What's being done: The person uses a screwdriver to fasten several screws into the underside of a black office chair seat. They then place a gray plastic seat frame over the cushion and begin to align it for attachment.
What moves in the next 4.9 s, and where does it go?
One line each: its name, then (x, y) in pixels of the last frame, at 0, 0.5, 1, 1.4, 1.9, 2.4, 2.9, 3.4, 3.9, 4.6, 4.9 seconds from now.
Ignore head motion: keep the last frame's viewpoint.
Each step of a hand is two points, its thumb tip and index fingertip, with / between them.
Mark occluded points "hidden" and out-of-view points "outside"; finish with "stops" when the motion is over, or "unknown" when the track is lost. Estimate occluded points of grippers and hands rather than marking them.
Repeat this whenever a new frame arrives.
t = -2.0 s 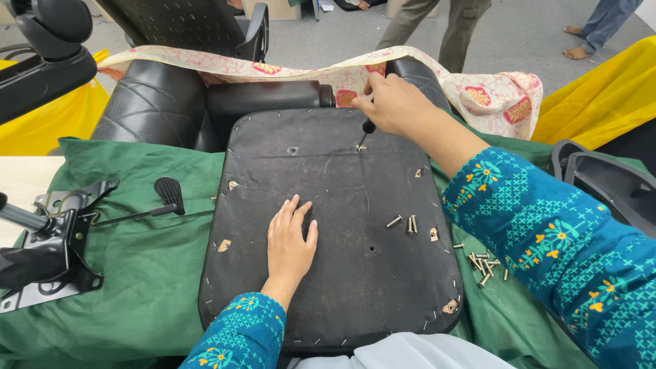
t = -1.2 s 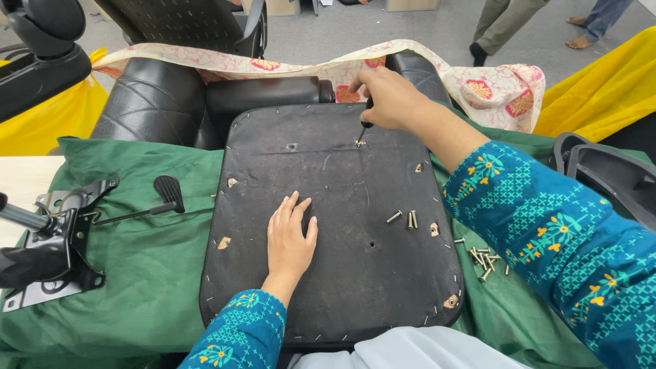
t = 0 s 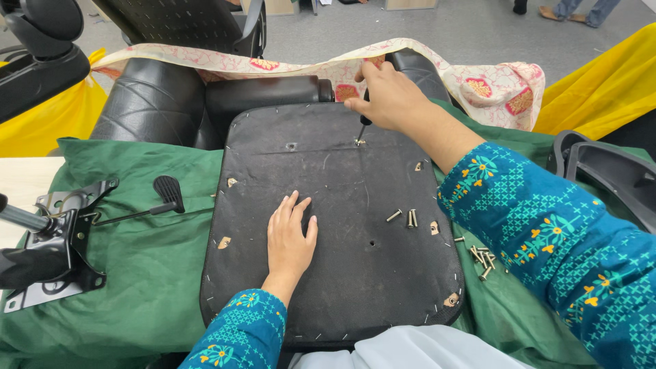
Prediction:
right hand: (354, 102)/(364, 79) (357, 107)/(364, 85) (353, 115)/(354, 87) (370, 114)/(353, 93) (367, 109)/(355, 95) (366, 112)/(357, 100) (366, 110)/(358, 98) (368, 112)/(363, 92) (366, 106)/(361, 91) (364, 118)/(349, 96) (356, 96)/(365, 86)

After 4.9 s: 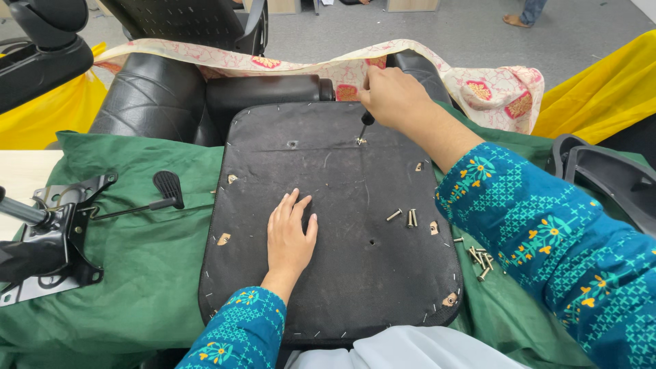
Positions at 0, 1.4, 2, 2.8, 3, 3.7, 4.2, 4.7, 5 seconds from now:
black-handled screwdriver: (368, 117) (365, 119) (366, 123) (401, 147) (399, 151) (401, 149) stops
left hand: (313, 216)/(307, 197) (314, 217)/(308, 198) (315, 218)/(308, 199) (325, 208)/(316, 189) (331, 194)/(325, 173) (361, 147)/(363, 139) (370, 146)/(370, 139) (376, 144)/(365, 134) (373, 144)/(367, 142)
right hand: (360, 94)/(368, 85) (348, 108)/(363, 82) (370, 126)/(366, 108) (410, 163)/(406, 168) stops

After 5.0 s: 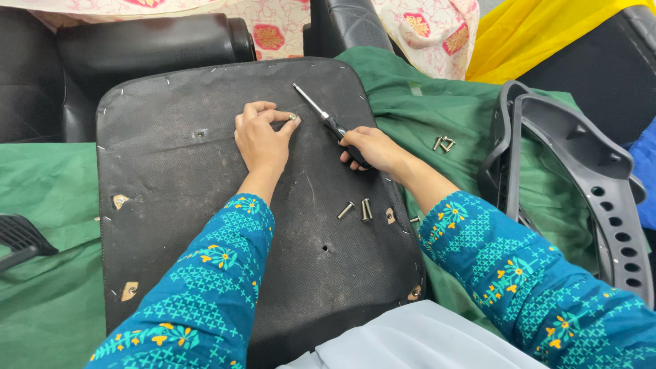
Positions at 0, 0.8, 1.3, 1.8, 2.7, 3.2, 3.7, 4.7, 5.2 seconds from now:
black-handled screwdriver: (331, 123) (331, 127) (331, 125) (331, 124) (332, 126) (332, 125) (333, 125) (347, 130) (359, 172)
silver screw: (293, 118) (289, 118) (289, 117) (293, 116) (289, 118) (283, 115) (265, 123) (303, 183) (313, 192)
left hand: (297, 123)/(290, 120) (298, 123)/(285, 120) (298, 120)/(286, 121) (295, 123)/(291, 119) (296, 122)/(284, 124) (293, 119)/(280, 124) (268, 123)/(270, 121) (304, 183)/(308, 170) (350, 222)/(314, 187)
right hand: (344, 140)/(342, 146) (343, 140)/(340, 148) (343, 140)/(341, 148) (344, 139)/(342, 147) (344, 140)/(342, 148) (344, 140)/(343, 147) (344, 139)/(342, 147) (358, 149)/(353, 151) (351, 193)/(358, 182)

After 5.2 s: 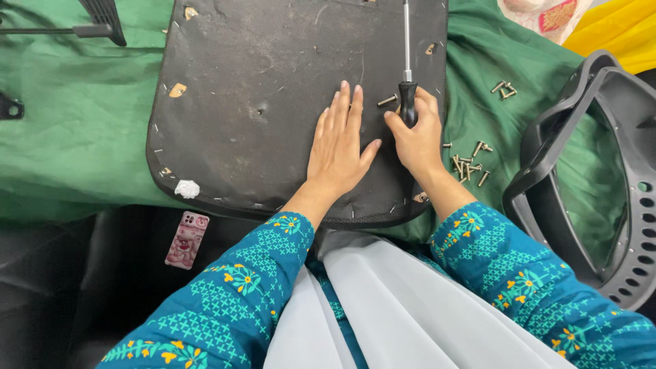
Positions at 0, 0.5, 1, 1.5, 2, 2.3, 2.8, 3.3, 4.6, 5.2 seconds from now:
black-handled screwdriver: (407, 92) (414, 121) (465, 133) (460, 109) (335, 46) outside outside outside outside outside
silver screw: (353, 90) (360, 105) (360, 105) (360, 105) (360, 105) (360, 105) hidden hidden hidden hidden
silver screw: (190, 12) (190, 12) (190, 12) (190, 12) (190, 12) (190, 12) (190, 12) outside outside outside
left hand: (377, 142)/(354, 88) (377, 165)/(344, 117) (367, 171)/(346, 131) (358, 168)/(338, 126) (284, 78)/(244, 25) (272, 61)/(227, 5) (257, 44)/outside (253, 40)/outside (237, 31)/outside (235, 30)/outside
right hand: (389, 113)/(400, 104) (397, 146)/(405, 144) (437, 150)/(440, 137) (438, 133)/(436, 125) (341, 68)/(346, 49) outside outside outside outside outside

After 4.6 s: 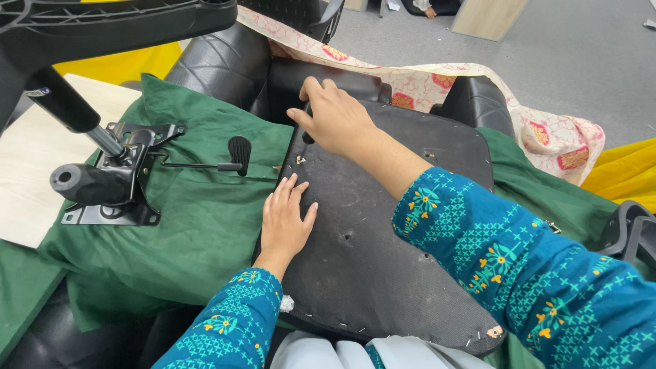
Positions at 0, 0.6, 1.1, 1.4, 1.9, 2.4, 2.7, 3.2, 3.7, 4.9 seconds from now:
right hand: (295, 119)/(307, 100) (297, 121)/(298, 100) (305, 126)/(298, 104) (298, 123)/(310, 99) (307, 125)/(310, 98) (307, 122)/(312, 97) (297, 130)/(298, 100) (301, 124)/(291, 90) (301, 112)/(301, 82) (303, 100)/(312, 90)

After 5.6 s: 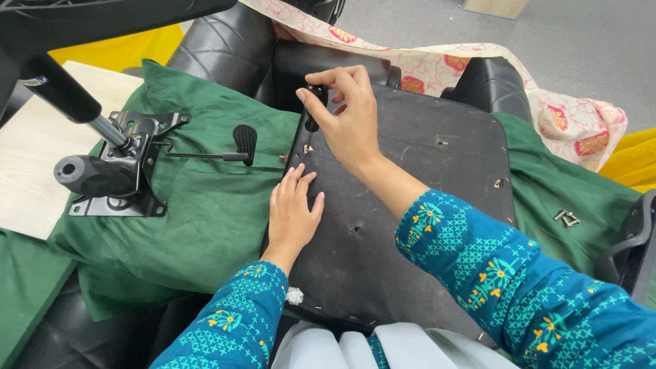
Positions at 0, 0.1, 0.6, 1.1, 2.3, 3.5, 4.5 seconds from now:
right hand: (301, 95)/(309, 79) (303, 96)/(307, 83) (306, 91)/(313, 80) (301, 92)/(303, 76) (295, 93)/(302, 76) (299, 90)/(304, 76) (306, 86)/(303, 68)

